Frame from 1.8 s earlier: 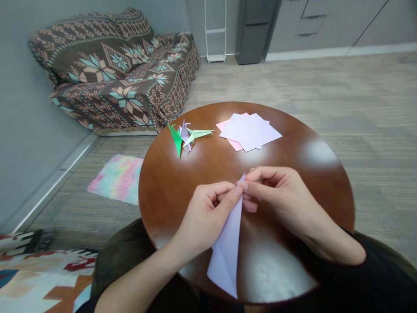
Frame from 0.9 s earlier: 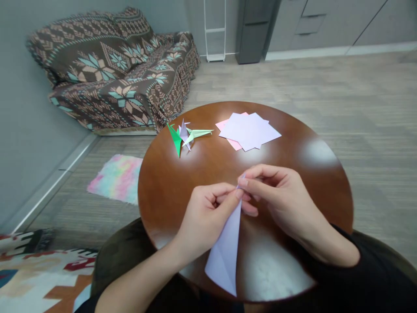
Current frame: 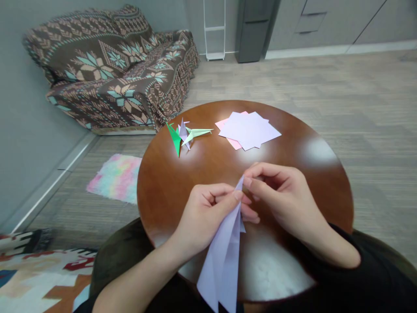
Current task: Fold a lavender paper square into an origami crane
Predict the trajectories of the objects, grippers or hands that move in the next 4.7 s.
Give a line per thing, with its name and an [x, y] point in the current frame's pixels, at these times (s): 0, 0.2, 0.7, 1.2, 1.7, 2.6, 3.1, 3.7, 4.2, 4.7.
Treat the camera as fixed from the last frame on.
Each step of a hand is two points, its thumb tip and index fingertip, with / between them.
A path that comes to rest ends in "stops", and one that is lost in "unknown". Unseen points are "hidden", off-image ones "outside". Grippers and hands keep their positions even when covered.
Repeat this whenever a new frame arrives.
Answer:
partly folded lavender paper: [225, 250] [226, 247] [225, 250] [227, 252] [209, 257] [206, 255] [205, 259] [233, 227] [266, 231] [272, 233]
left hand: [250, 190]/[256, 207] [249, 190]/[255, 208] [252, 193]/[260, 215] [251, 195]/[256, 212] [251, 209]/[248, 231] [249, 212]/[243, 229] [250, 220]/[248, 242] [230, 180]/[242, 189] [237, 192]/[236, 191] [241, 198]/[233, 196]
right hand: [240, 181]/[247, 192] [235, 190]/[244, 191] [235, 191]/[249, 196] [243, 176]/[245, 183] [242, 199]/[250, 205] [250, 195]/[252, 202] [245, 215]/[251, 219] [239, 183]/[234, 183] [233, 206]/[238, 215] [244, 214]/[245, 219]

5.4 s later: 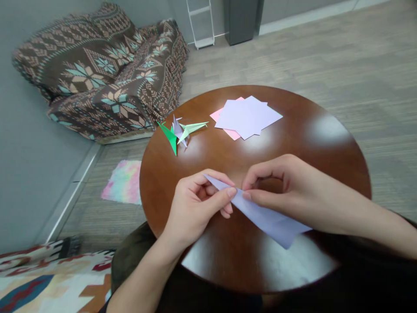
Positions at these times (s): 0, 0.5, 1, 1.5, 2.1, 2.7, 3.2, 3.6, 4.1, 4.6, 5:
partly folded lavender paper: [264, 216] [262, 212] [265, 218] [260, 218] [253, 226] [245, 226] [245, 220] [245, 233] [242, 230] [226, 199] [226, 200]
left hand: [239, 191]/[234, 187] [236, 187]/[231, 187] [235, 188]/[229, 191] [234, 181]/[229, 190] [248, 195]/[231, 201] [242, 189]/[228, 196] [245, 191]/[230, 198] [244, 193]/[224, 203] [242, 191]/[224, 202] [214, 173]/[203, 189] [214, 170]/[209, 181]
right hand: [246, 199]/[248, 211] [247, 200]/[248, 208] [246, 200]/[245, 210] [241, 196]/[243, 205] [237, 186]/[244, 192] [237, 181]/[246, 186] [232, 182]/[246, 187] [231, 188]/[242, 191] [229, 185]/[248, 191] [221, 208]/[234, 208] [223, 206]/[233, 207]

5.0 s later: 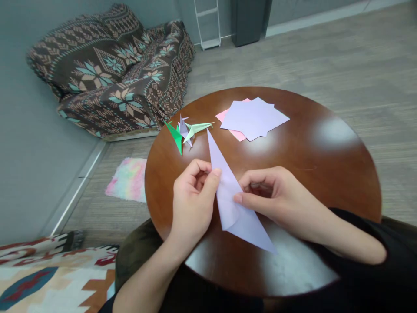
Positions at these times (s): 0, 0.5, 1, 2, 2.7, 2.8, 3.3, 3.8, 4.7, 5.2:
partly folded lavender paper: [233, 200] [243, 229] [228, 229] [225, 239] [222, 248] [222, 250] [223, 249] [222, 247] [229, 209] [231, 176]
left hand: [221, 170]/[215, 181] [243, 188]/[232, 197] [242, 203]/[227, 207] [242, 220]/[234, 222] [241, 227]/[238, 231] [242, 228]/[238, 231] [242, 228]/[242, 234] [242, 226]/[239, 230] [237, 193]/[229, 198] [226, 167]/[218, 173]
right hand: [230, 206]/[239, 207] [235, 186]/[245, 191] [244, 193]/[252, 193] [251, 214]/[249, 225] [251, 221]/[250, 230] [251, 221]/[251, 230] [252, 222]/[257, 230] [259, 219]/[262, 228] [263, 150]/[259, 165] [239, 182]/[245, 186]

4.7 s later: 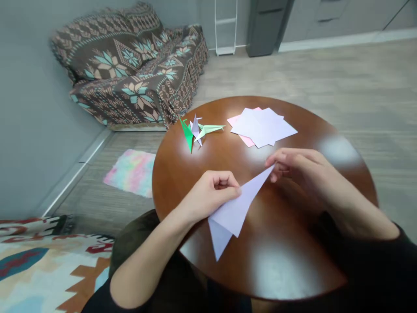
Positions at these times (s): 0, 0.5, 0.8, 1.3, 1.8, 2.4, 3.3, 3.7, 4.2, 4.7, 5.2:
partly folded lavender paper: [236, 207] [242, 176] [244, 165] [230, 178] [236, 173] [263, 145] [238, 182] [241, 206] [238, 207] [251, 178] [247, 158]
left hand: [245, 192]/[237, 197] [238, 168]/[229, 173] [243, 167]/[241, 161] [237, 165]/[232, 160] [229, 159]/[227, 145] [221, 133]/[239, 147] [247, 172]/[241, 184] [255, 192]/[231, 198] [254, 190]/[229, 199] [237, 175]/[228, 166] [231, 148]/[225, 130]
right hand: [274, 156]/[268, 169] [248, 182]/[253, 187] [253, 178]/[256, 184] [248, 192]/[248, 199] [256, 176]/[257, 162] [286, 140]/[290, 156] [257, 174]/[256, 146] [256, 201]/[254, 190] [255, 208]/[252, 200] [275, 172]/[278, 172] [272, 155]/[273, 159]

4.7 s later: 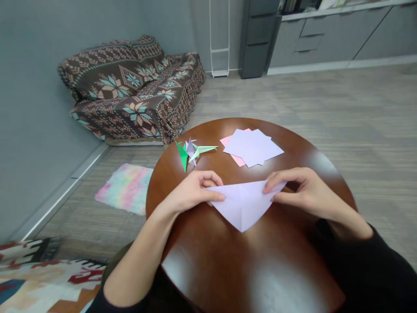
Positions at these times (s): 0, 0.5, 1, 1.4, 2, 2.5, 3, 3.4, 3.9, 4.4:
partly folded lavender paper: [242, 202] [237, 183] [233, 183] [224, 185] [226, 189] [240, 187] [247, 206] [247, 210] [243, 217] [239, 220]
left hand: [229, 199]/[221, 189] [222, 175]/[217, 156] [237, 195]/[228, 187] [220, 177]/[211, 188] [221, 181]/[204, 200] [222, 182]/[212, 150] [248, 204]/[245, 211] [251, 208]/[247, 211] [250, 209]/[245, 214] [248, 213]/[242, 216]
right hand: [264, 197]/[266, 197] [259, 181]/[261, 184] [251, 189]/[253, 191] [253, 186]/[260, 190] [250, 189]/[253, 190] [255, 185]/[259, 188] [250, 194]/[256, 195] [246, 197]/[249, 201] [245, 200]/[246, 203] [249, 193]/[251, 197]

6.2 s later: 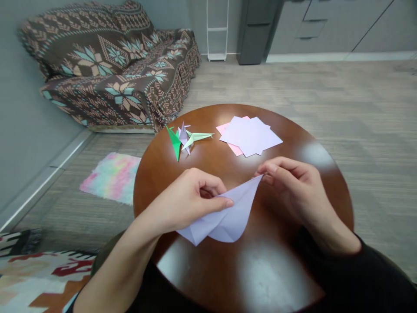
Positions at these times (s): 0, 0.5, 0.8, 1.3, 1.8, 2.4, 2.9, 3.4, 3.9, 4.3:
partly folded lavender paper: [228, 215] [228, 216] [227, 218] [226, 228] [225, 233] [226, 243] [225, 250] stops
left hand: [235, 206]/[231, 212] [235, 209]/[232, 213] [236, 208]/[232, 213] [233, 219]/[222, 229] [235, 226]/[224, 233] [242, 236]/[230, 240] [244, 240]/[228, 242] [249, 242]/[231, 245] [244, 240]/[228, 242] [241, 237]/[224, 241]
right hand: [263, 169]/[260, 173] [251, 186]/[256, 190] [250, 190]/[258, 196] [242, 211]/[247, 218] [244, 221]/[249, 226] [249, 235]/[248, 240] [253, 242]/[257, 242] [251, 240]/[259, 243] [250, 242]/[256, 243] [247, 243]/[254, 245]

